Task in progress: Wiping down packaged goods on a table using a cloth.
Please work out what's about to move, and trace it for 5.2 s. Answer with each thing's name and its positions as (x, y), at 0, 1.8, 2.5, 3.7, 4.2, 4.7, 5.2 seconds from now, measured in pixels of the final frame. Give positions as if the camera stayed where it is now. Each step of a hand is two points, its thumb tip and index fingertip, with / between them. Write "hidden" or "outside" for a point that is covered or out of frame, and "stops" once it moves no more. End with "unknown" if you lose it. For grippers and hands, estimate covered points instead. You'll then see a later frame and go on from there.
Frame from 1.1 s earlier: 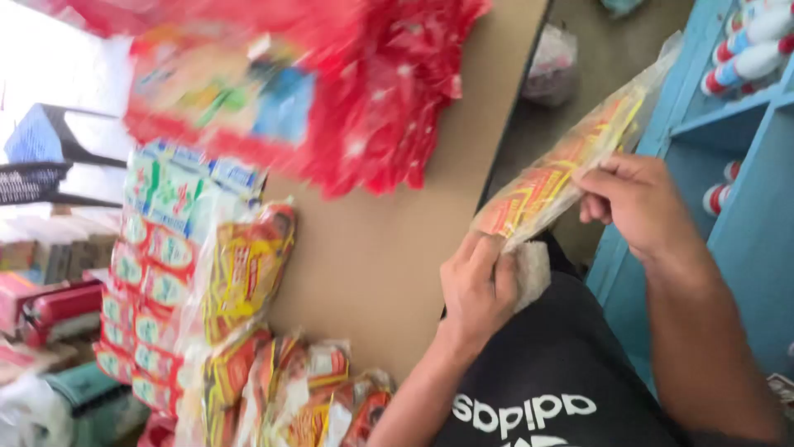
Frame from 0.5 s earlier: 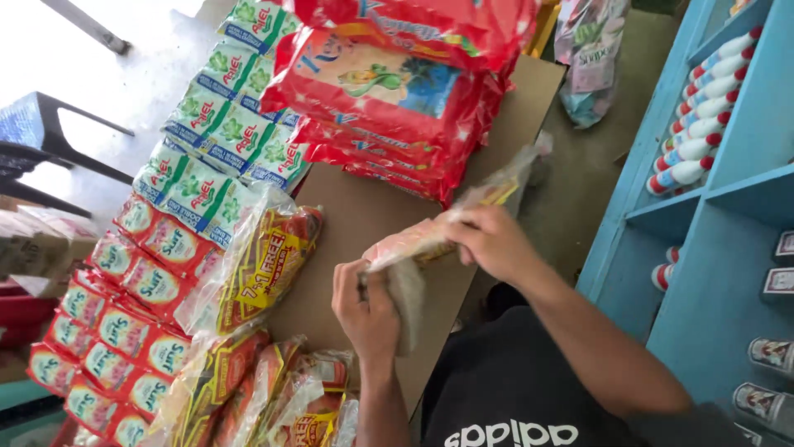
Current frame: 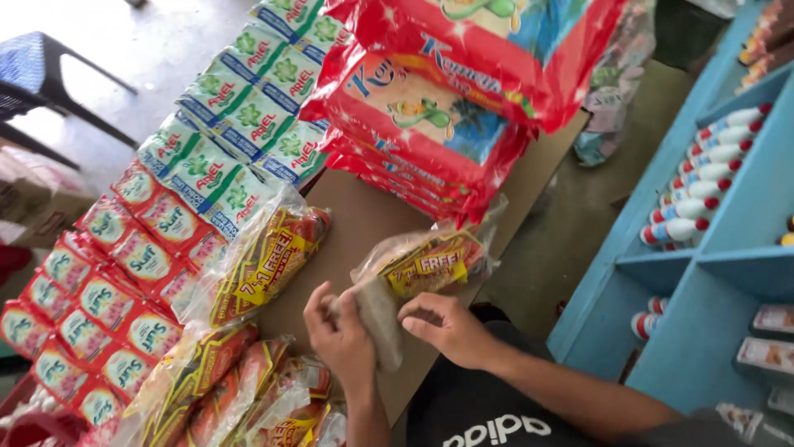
clear bag of red and yellow sachets: (424, 262) (424, 262) (424, 262) (384, 283) (402, 300) (393, 284) (399, 290)
beige wiping cloth: (378, 320) (322, 382) (438, 295) (444, 265) (372, 257) (494, 254) (327, 273)
left hand: (348, 296)/(329, 284) (281, 376)/(302, 362) (424, 303)/(414, 294) (443, 270)/(425, 264) (358, 258)/(345, 253) (486, 258)/(473, 247) (307, 272)/(299, 272)
right hand: (410, 326)/(402, 323) outside (472, 280)/(445, 291) (514, 228)/(507, 227) (506, 246)/(505, 248) (517, 236)/(506, 215) (518, 231)/(513, 233)

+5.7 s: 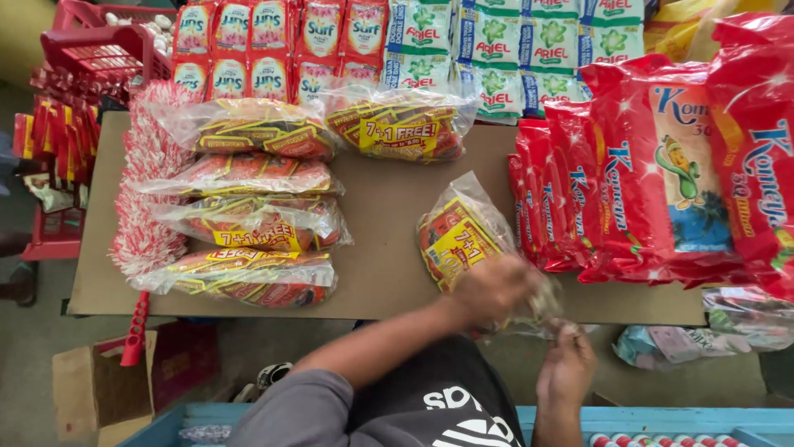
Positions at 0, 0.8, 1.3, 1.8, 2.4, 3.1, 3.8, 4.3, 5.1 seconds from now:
clear bag of red and yellow sachets: (471, 248) (503, 258) (492, 259) (519, 258) (519, 259) (494, 248) (487, 246) (487, 257) (497, 254)
beige wiping cloth: (538, 300) (522, 253) (507, 353) (484, 323) (491, 298) (527, 298) (512, 299) (440, 196) (454, 193)
left hand: (529, 287)/(538, 272) (507, 254)/(507, 241) (498, 349)/(514, 344) (473, 327)/(487, 312) (487, 312)/(496, 298) (521, 302)/(533, 274) (502, 298)/(516, 281) (439, 208)/(435, 189) (447, 194)/(446, 175)
right hand: (568, 329)/(561, 323) (579, 317)/(575, 312) (575, 323)/(573, 318) (565, 297)/(566, 298) (576, 304)/(574, 310) (583, 311)/(583, 308) (581, 312)/(579, 307) (578, 316)/(574, 309) (556, 318)/(548, 311)

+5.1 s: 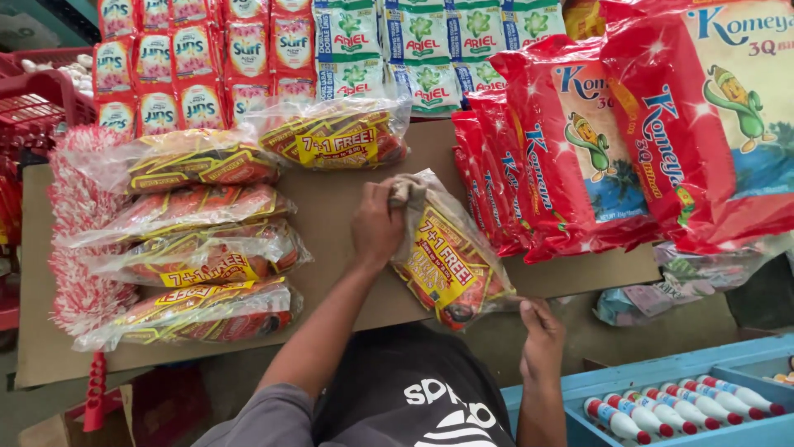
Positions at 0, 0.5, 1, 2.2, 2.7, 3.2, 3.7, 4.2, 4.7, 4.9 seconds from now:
clear bag of red and yellow sachets: (447, 257) (448, 257) (445, 263) (441, 274) (446, 294) (435, 282) (426, 284) (426, 282) (422, 288) (421, 290)
beige wiping cloth: (406, 199) (473, 248) (395, 235) (414, 231) (407, 254) (377, 244) (371, 231) (380, 240) (388, 238) (364, 231)
left hand: (399, 200)/(395, 181) (471, 250)/(472, 236) (405, 218)/(405, 194) (406, 217)/(405, 202) (411, 236)/(403, 217) (360, 231)/(362, 221) (354, 217)/(356, 210) (371, 227)/(372, 213) (378, 230)/(375, 226) (342, 208)/(350, 212)
right hand: (524, 307)/(515, 301) (526, 307)/(519, 304) (511, 309)/(519, 303) (475, 299)/(489, 271) (434, 235)/(422, 207) (417, 238)/(420, 210) (424, 229)/(422, 228) (449, 239)/(448, 239) (438, 246)/(434, 247) (438, 246)/(435, 247)

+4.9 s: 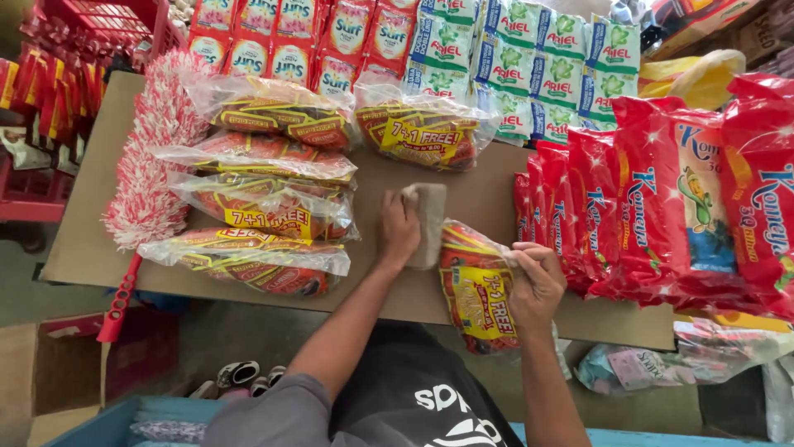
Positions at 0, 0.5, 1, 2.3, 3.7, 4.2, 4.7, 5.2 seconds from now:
clear bag of red and yellow sachets: (481, 291) (475, 292) (472, 304) (485, 247) (486, 264) (487, 255) stops
beige wiping cloth: (426, 223) (422, 239) (448, 241) (510, 309) (489, 254) (481, 305) (492, 309) (513, 340)
left hand: (414, 196)/(415, 203) (412, 221)/(413, 215) (444, 228)/(441, 220) (515, 299)/(507, 288) (511, 233)/(498, 222) (471, 296)/(477, 303) (483, 301)/(494, 302) (510, 329)/(518, 328)
right hand: (508, 254)/(507, 254) (499, 255)/(500, 255) (484, 258)/(479, 261) (482, 345)/(482, 347) (472, 344)/(470, 358) (466, 347)/(462, 358) stops

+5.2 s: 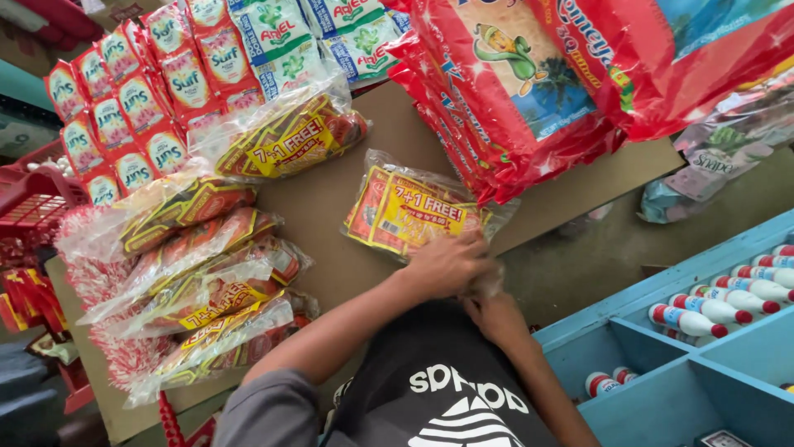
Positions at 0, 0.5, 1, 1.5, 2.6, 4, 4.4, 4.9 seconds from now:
clear bag of red and yellow sachets: (422, 214) (436, 224) (435, 212) (424, 207) (449, 216) (431, 251) (415, 229) (431, 255)
beige wiping cloth: (484, 281) (407, 221) (371, 224) (477, 293) (368, 201) (369, 208) (444, 282) (381, 215)
left hand: (475, 272)/(483, 266) (406, 211)/(413, 197) (361, 215)/(351, 205) (463, 286)/(467, 267) (363, 202)/(369, 185) (360, 220)/(343, 200) (429, 292)/(420, 277) (372, 224)/(353, 210)
right hand: (467, 301)/(480, 309) (463, 303)/(472, 314) (524, 252)/(533, 228) (521, 226)/(521, 202) (507, 221)/(504, 217) (476, 246)/(472, 247) (490, 224)/(489, 225) (479, 249)/(481, 248)

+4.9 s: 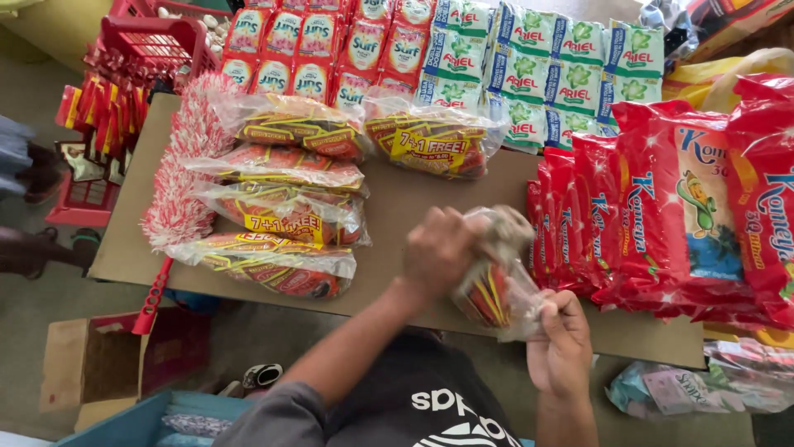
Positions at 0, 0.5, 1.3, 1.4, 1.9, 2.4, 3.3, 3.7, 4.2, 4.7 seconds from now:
clear bag of red and yellow sachets: (494, 292) (498, 290) (496, 293) (497, 299) (485, 310) (474, 287) (453, 280) (436, 275) (439, 285) (437, 278)
beige wiping cloth: (499, 235) (518, 273) (459, 234) (460, 235) (455, 239) (423, 274) (421, 243) (487, 316) (397, 227) (453, 316)
left hand: (482, 238)/(481, 217) (495, 274)/(492, 262) (468, 243)/(465, 238) (466, 245)/(462, 244) (461, 245)/(452, 245) (419, 254)/(446, 265) (430, 262)/(410, 243) (494, 323)/(496, 297) (393, 210)/(388, 209) (447, 307)/(446, 297)
right hand: (549, 310)/(551, 310) (550, 316)/(548, 315) (553, 349)/(560, 332) (523, 339)/(544, 305) (475, 255)/(480, 256) (581, 280)/(565, 277) (513, 349)/(502, 361) (456, 360)/(458, 376) stops

